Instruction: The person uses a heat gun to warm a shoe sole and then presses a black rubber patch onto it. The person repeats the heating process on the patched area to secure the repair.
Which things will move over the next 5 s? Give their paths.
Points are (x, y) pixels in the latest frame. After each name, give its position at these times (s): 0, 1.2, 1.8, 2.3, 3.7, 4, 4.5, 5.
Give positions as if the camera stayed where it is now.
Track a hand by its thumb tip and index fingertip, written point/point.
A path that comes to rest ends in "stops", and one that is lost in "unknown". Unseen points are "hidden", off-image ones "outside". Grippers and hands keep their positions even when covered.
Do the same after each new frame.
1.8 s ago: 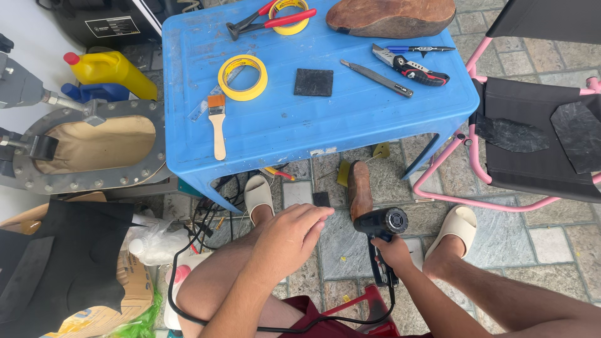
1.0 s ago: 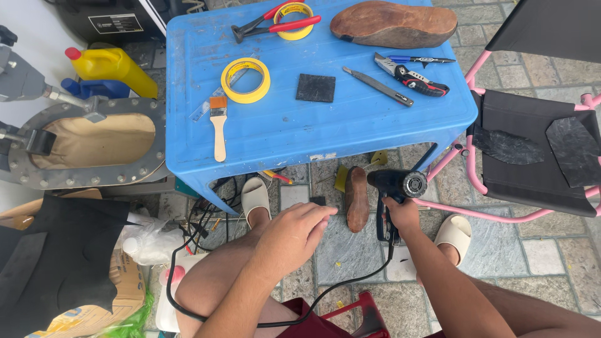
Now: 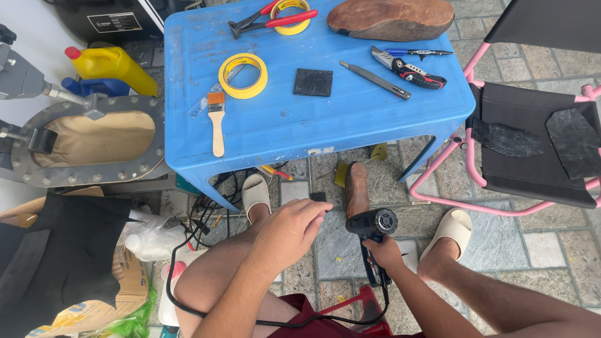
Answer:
black heat gun: (372, 228) (375, 188) (374, 232) (394, 193) (374, 196) (374, 214) (373, 231) (392, 222)
right hand: (365, 242)/(370, 245) (366, 203)/(370, 208) (368, 246)/(375, 247) (384, 206)/(389, 208) (366, 209)/(369, 213) (365, 227)/(368, 232) (365, 245)/(371, 249) (381, 231)/(385, 235)

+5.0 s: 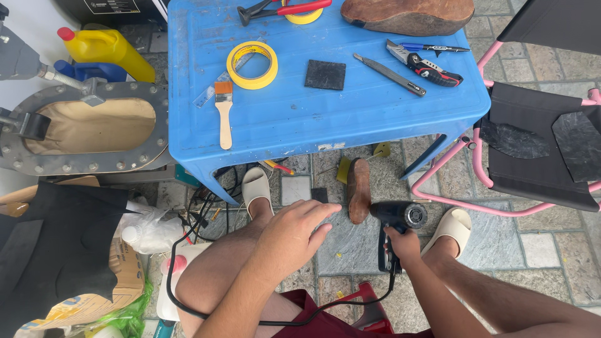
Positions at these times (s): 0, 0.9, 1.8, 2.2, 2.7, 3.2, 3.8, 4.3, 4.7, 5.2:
black heat gun: (397, 220) (395, 172) (381, 232) (404, 227) (408, 193) (408, 186) (404, 179) (393, 184) (386, 220) (405, 236)
left hand: (330, 227)/(338, 207) (334, 223)/(341, 204) (321, 244)/(327, 233) (358, 191)/(363, 177) (367, 204)/(366, 172) (362, 203)/(360, 175) (359, 190)/(357, 169) (333, 181)/(327, 170) (324, 183)/(324, 159) (326, 193)/(328, 172)
right hand: (386, 229)/(389, 233) (384, 184)/(387, 186) (371, 244)/(376, 249) (389, 234)/(391, 238) (395, 205)/(397, 210) (393, 197)/(396, 200) (389, 190)/(390, 194) (382, 197)/(382, 205) (376, 233)/(379, 240) (393, 240)/(392, 245)

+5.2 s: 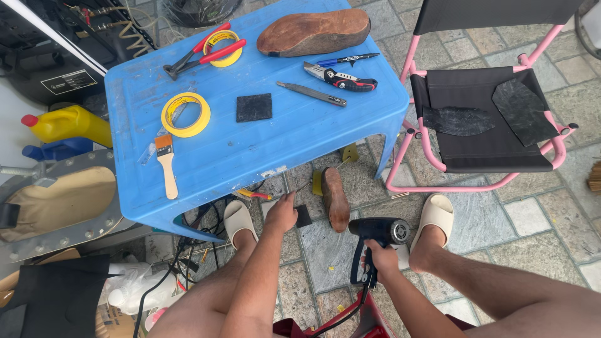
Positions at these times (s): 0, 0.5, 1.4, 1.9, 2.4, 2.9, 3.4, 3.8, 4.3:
black heat gun: (377, 235) (373, 195) (356, 217) (370, 236) (368, 186) (358, 174) (355, 182) (358, 186) (361, 207)
left hand: (294, 210)/(292, 190) (295, 238)/(294, 235) (255, 228)/(258, 208) (260, 238)/(263, 213) (261, 238)/(263, 212) (262, 238)/(263, 212) (260, 243)/(261, 215) (259, 242)/(260, 214) (258, 249)/(260, 219)
right hand: (367, 241)/(369, 246) (363, 202)/(365, 206) (348, 229)/(352, 234) (362, 244)/(365, 248) (357, 195)/(360, 199) (347, 185)/(351, 188) (346, 193)/(350, 196) (348, 197)/(351, 201) (352, 218)/(356, 220)

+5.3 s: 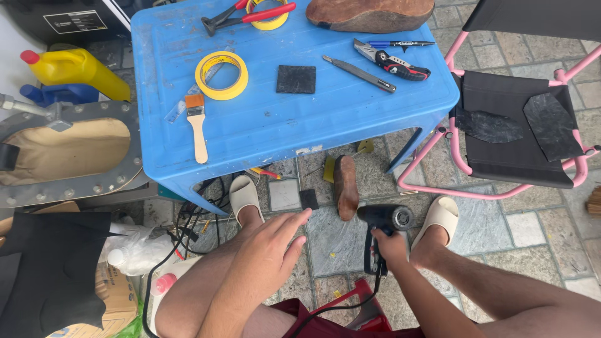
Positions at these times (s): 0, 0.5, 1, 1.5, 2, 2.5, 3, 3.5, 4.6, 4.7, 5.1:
black heat gun: (383, 222) (385, 167) (367, 205) (385, 213) (375, 172) (368, 228) (391, 181) (371, 191) (363, 169) (344, 180) (320, 194)
left hand: (303, 241)/(309, 210) (305, 239)/(308, 208) (305, 241)/(309, 210) (304, 242)/(307, 213) (304, 236)/(307, 207) (306, 239)/(310, 212) (306, 236)/(310, 210) (308, 236)/(311, 209) (304, 236)/(306, 209) (301, 236)/(303, 210) (288, 233)/(288, 208)
right hand: (373, 231)/(375, 234) (373, 176)/(375, 179) (359, 219)/(363, 221) (374, 223)/(379, 225) (366, 183)/(370, 187) (361, 242)/(366, 245) (379, 190)/(381, 194) (363, 204)/(367, 206) (357, 185)/(359, 187) (341, 195)/(345, 198) (315, 207)/(324, 206)

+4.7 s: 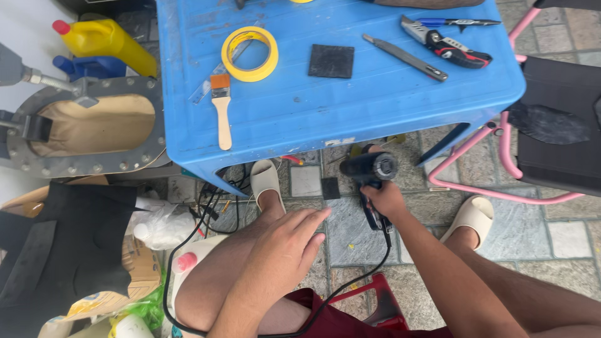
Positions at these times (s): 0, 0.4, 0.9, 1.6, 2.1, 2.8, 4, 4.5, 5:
black heat gun: (369, 173) (341, 184) (350, 189) (358, 208) (353, 206) (381, 224) (344, 192) (324, 225) (333, 237)
black oval rubber sole piece: (549, 124) (549, 124) (549, 124) (549, 124) (549, 124) (554, 154) (314, 230) stops
left hand: (323, 237)/(327, 208) (309, 231)/(311, 204) (307, 238)/(310, 212) (382, 261)/(383, 249) (492, 132)/(522, 92) (504, 180)/(505, 131) (280, 209)/(284, 197) (174, 274)/(155, 270) (168, 282)/(165, 261)
right hand: (364, 189)/(368, 192) (335, 198)/(344, 198) (347, 204)/(356, 204) (357, 226)/(360, 225) (368, 231)/(369, 221) (365, 234)/(365, 238) (337, 209)/(344, 213) (322, 244)/(331, 242) (339, 257)/(348, 247)

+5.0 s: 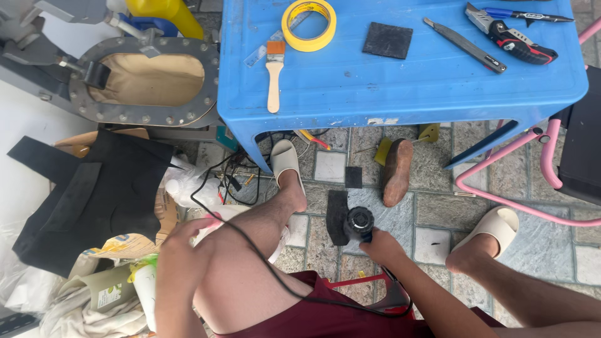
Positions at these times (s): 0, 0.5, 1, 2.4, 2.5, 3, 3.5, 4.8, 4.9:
black heat gun: (359, 224) (371, 193) (383, 181) (351, 211) (352, 205) (365, 170) (373, 215) (410, 208) (410, 208)
small black square rubber patch: (353, 177) (353, 177) (353, 177) (353, 177) (353, 177) (353, 177) (353, 177) (410, 194) (430, 190)
left hand: (210, 236)/(209, 217) (326, 288)/(337, 247) (321, 293)/(317, 279) (305, 210)/(306, 199) (306, 209)/(306, 199) (304, 209)/(303, 198) (303, 204)/(301, 196) (409, 191)/(400, 184) (411, 172)/(401, 169)
right hand: (362, 244)/(372, 236) (360, 211)/(365, 216) (373, 198)/(375, 202) (354, 230)/(359, 223) (355, 225)/(359, 214) (360, 195)/(365, 188) (372, 240)/(390, 220) (405, 191)/(417, 176) (424, 185)/(426, 176)

